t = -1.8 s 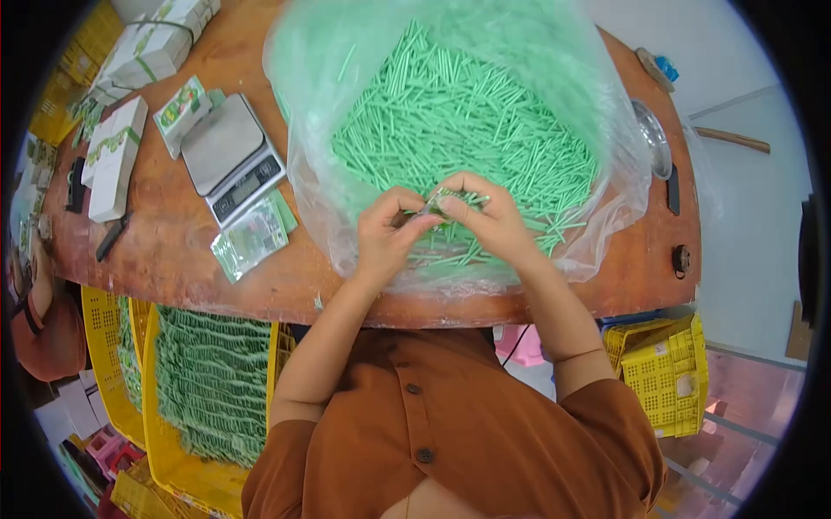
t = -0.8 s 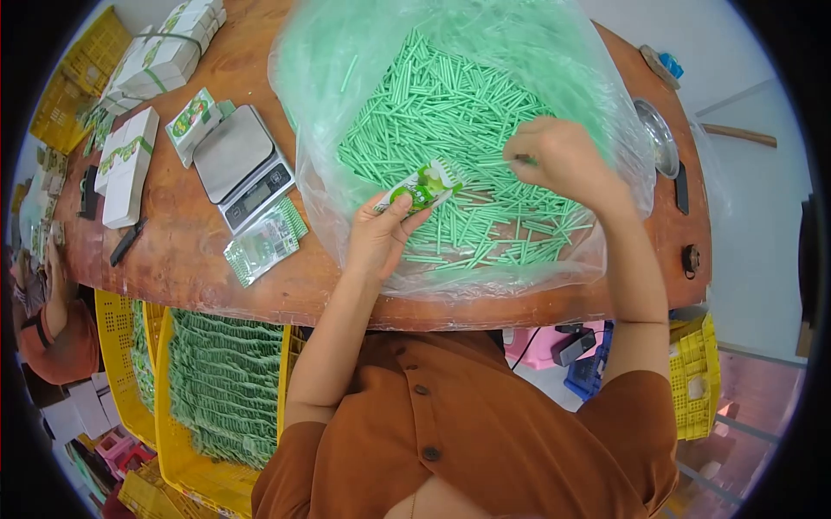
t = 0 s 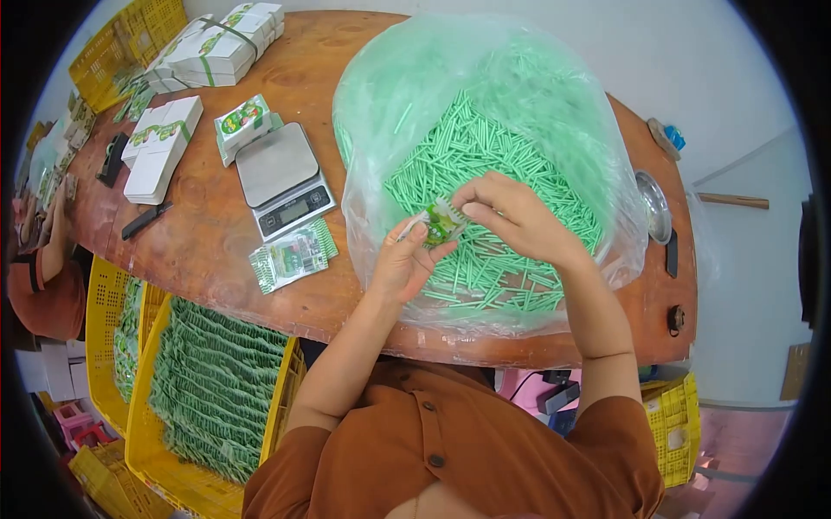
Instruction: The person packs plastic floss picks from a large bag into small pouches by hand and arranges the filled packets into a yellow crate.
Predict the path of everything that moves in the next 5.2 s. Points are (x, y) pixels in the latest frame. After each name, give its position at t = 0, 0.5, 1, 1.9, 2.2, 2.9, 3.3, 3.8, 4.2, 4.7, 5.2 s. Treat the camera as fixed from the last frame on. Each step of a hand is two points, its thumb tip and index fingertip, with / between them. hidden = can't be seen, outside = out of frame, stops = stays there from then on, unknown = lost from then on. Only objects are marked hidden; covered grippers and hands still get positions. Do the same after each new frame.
small green printed pouch: (439, 224) (411, 223) (181, 454) hidden hidden hidden hidden hidden hidden hidden hidden
small green printed pouch: (288, 259) (288, 259) (288, 259) (288, 259) (288, 259) (288, 259) (288, 259) (292, 255) (303, 266) (458, 273) (463, 260)
bunch of green floss picks: hidden hidden hidden hidden (526, 205) (507, 217) (545, 179) (492, 224) (491, 230) (492, 250) hidden
left hand: (419, 222)/(434, 208) (379, 242)/(388, 210) (192, 451)/(179, 443) (331, 326)/(334, 319) (346, 326)/(351, 321) (448, 223)/(445, 201) (521, 159)/(516, 146) (295, 281)/(295, 261) (317, 280)/(314, 274) (459, 284)/(450, 275) (431, 293)/(439, 264)
right hand: (477, 201)/(468, 197) (437, 229)/(419, 220) (354, 382)/(336, 383) (523, 253)/(527, 241) (514, 226)/(513, 217) (501, 222)/(500, 216) (543, 176)/(525, 165) (478, 221)/(481, 216) (478, 229)/(480, 226) (480, 239)/(462, 244) (466, 279)/(462, 269)

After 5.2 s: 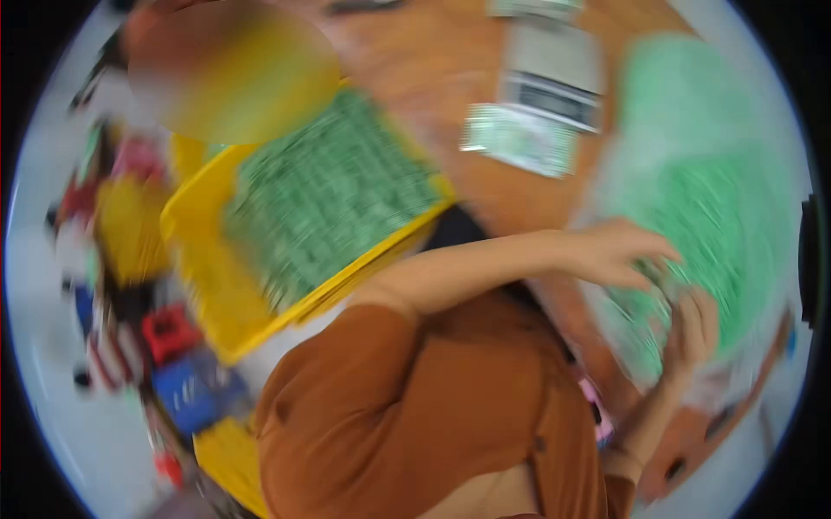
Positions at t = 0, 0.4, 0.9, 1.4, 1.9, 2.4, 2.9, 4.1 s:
small green printed pouch: (667, 283) (235, 217) hidden hidden hidden hidden hidden hidden
small green printed pouch: (519, 140) (519, 140) (519, 140) (519, 140) (519, 140) (522, 139) (501, 143) (643, 264)
bunch of green floss picks: hidden hidden hidden (706, 302) (712, 302) (720, 303) (686, 260) (686, 275)
left hand: (636, 287)/(660, 271) (252, 234)/(249, 218) (456, 222)/(463, 214) (550, 256)/(559, 257) (713, 272)/(733, 236) (543, 162)/(567, 137) (511, 167)/(523, 163) (651, 273)/(647, 265)
right hand: (661, 300)/(669, 292) (515, 292)/(506, 279) (706, 314)/(705, 301) (703, 306)/(708, 300) (694, 253)/(693, 241) (710, 298)/(715, 283) (678, 254)/(688, 253) (697, 270)/(678, 251)

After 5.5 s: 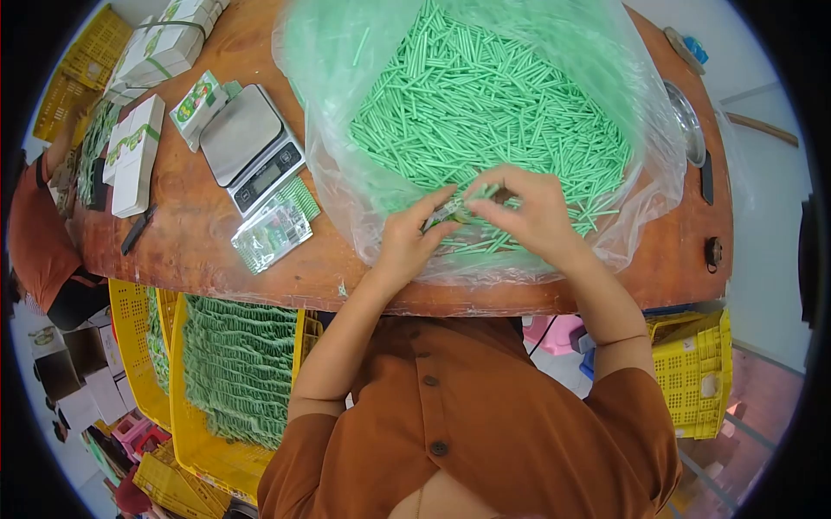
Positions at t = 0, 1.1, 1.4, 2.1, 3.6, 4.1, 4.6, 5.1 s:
small green printed pouch: (449, 210) (454, 213) (450, 213) (439, 162) (375, 181) (421, 172) (420, 170) (407, 174)
bunch of green floss picks: (486, 193) (494, 167) (487, 189) (472, 130) hidden hidden hidden hidden
green plastic floss pick: hidden hidden hidden hidden hidden (495, 133) (452, 134) hidden
left hand: (454, 224)/(449, 185) (451, 229)/(449, 192) (450, 229)/(447, 191) (425, 171)/(436, 144) (343, 183)/(371, 161) (391, 177)/(404, 162) (390, 169)/(411, 154) (394, 172)/(416, 144)
right hand: (479, 201)/(476, 188) (484, 177)/(485, 165) (475, 201)/(473, 186) (476, 142)/(472, 120) (472, 182)/(467, 166) (544, 131)/(533, 119) (457, 139)/(456, 120) (443, 158)/(431, 145)

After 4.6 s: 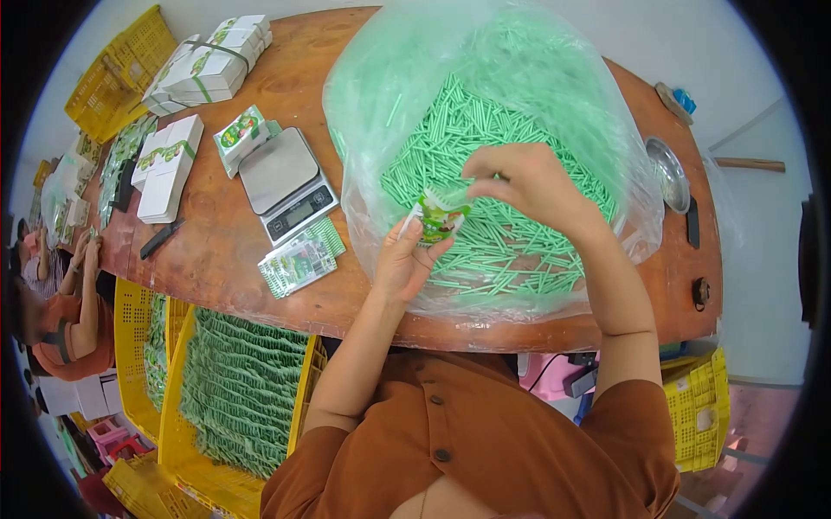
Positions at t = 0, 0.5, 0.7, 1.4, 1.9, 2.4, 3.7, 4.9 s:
small green printed pouch: (439, 218) (436, 217) (383, 265) hidden hidden hidden hidden hidden
small green printed pouch: (297, 262) (297, 262) (297, 262) (297, 262) (297, 262) (297, 262) (297, 264) (448, 255)
bunch of green floss picks: hidden hidden hidden hidden hidden (498, 125) (472, 211) hidden
left hand: (415, 216)/(431, 205) (419, 217)/(438, 197) (360, 285)/(349, 242) (243, 394)/(246, 398) (369, 297)/(367, 300) (369, 301)/(367, 302) (303, 289)/(302, 278) (433, 257)/(442, 244)
right hand: (471, 193)/(471, 179) (460, 207)/(451, 197) (423, 260)/(396, 261) (508, 168)/(505, 164) (463, 121)/(485, 122) (492, 124)/(498, 119) (461, 212)/(465, 207) (461, 259)/(457, 250)

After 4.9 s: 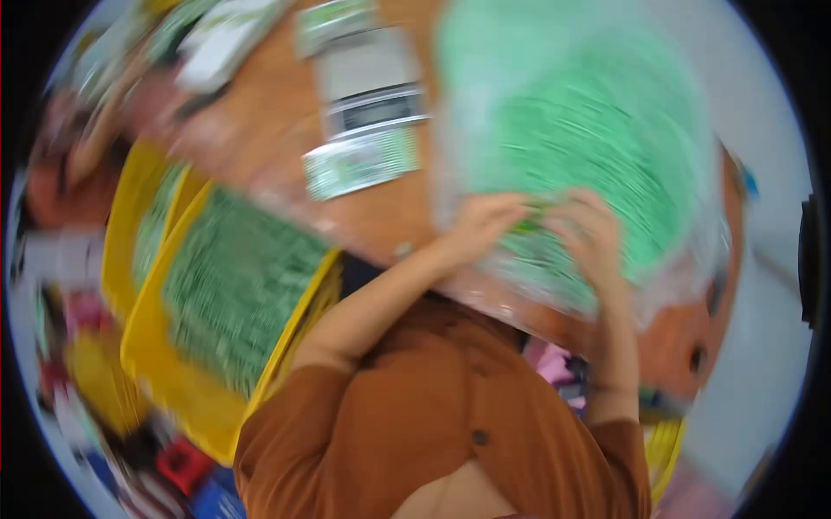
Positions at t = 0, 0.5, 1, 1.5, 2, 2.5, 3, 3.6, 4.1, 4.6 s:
small green printed pouch: (532, 215) (164, 334) hidden hidden hidden hidden hidden hidden hidden hidden
small green printed pouch: (353, 165) (353, 165) (353, 165) (353, 165) (353, 165) (353, 165) (353, 165) (357, 164) (541, 225) (548, 214)
bunch of green floss picks: hidden hidden hidden (581, 179) (602, 189) (600, 188) (603, 173) (588, 204) (601, 206) hidden
left hand: (521, 211)/(532, 201) (181, 331)/(174, 320) (245, 280)/(231, 272) (510, 203)/(517, 175) (610, 156)/(599, 155) (606, 152)/(604, 127) (528, 148)/(526, 94) (357, 189)/(360, 179) (541, 236)/(531, 219) (545, 217)/(552, 199)
right hand: (552, 225)/(553, 214) (430, 285)/(418, 275) (556, 194)/(563, 187) (584, 192)/(593, 184) (600, 192)/(587, 185) (597, 198)/(604, 196) (592, 170)/(595, 158) (576, 199)/(585, 189) (616, 178)/(601, 188) (571, 218)/(574, 206)

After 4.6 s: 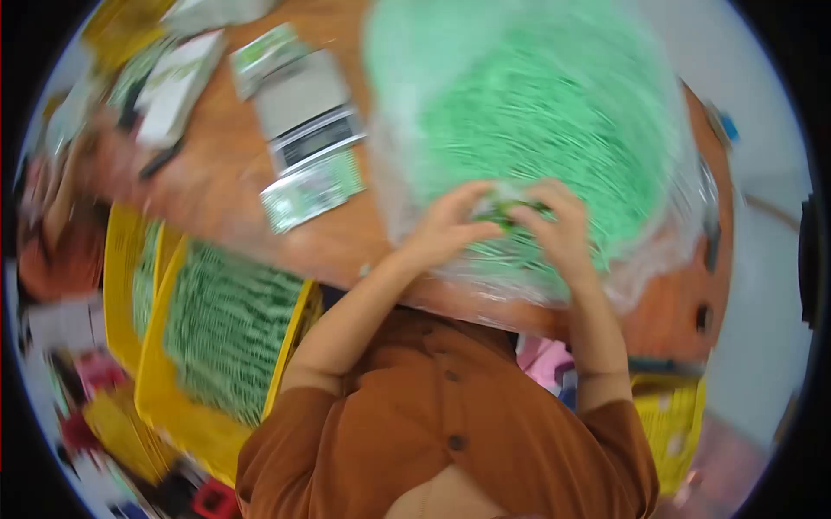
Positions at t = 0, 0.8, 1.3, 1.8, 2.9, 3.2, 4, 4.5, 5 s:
small green printed pouch: (501, 210) (197, 370) hidden hidden hidden hidden hidden hidden hidden
small green printed pouch: (306, 192) (306, 192) (306, 192) (306, 192) (306, 186) (505, 224) (428, 242) (198, 374) hidden
bunch of green floss picks: hidden hidden hidden (539, 165) (552, 181) (560, 196) hidden hidden hidden
left hand: (495, 215)/(501, 195) (204, 363)/(208, 367) (246, 304)/(244, 290) (531, 150)/(511, 97) (313, 209)/(312, 204) (493, 233)/(478, 222) (385, 273)/(396, 238) (203, 366)/(202, 363) (226, 304)/(221, 288)
right hand: (523, 211)/(526, 198) (426, 293)/(414, 281) (546, 195)/(550, 183) (541, 177)/(542, 167) (539, 171)/(531, 176) (577, 161)/(556, 179) (449, 250)/(434, 240) (460, 276)/(453, 265) (564, 178)/(566, 168)

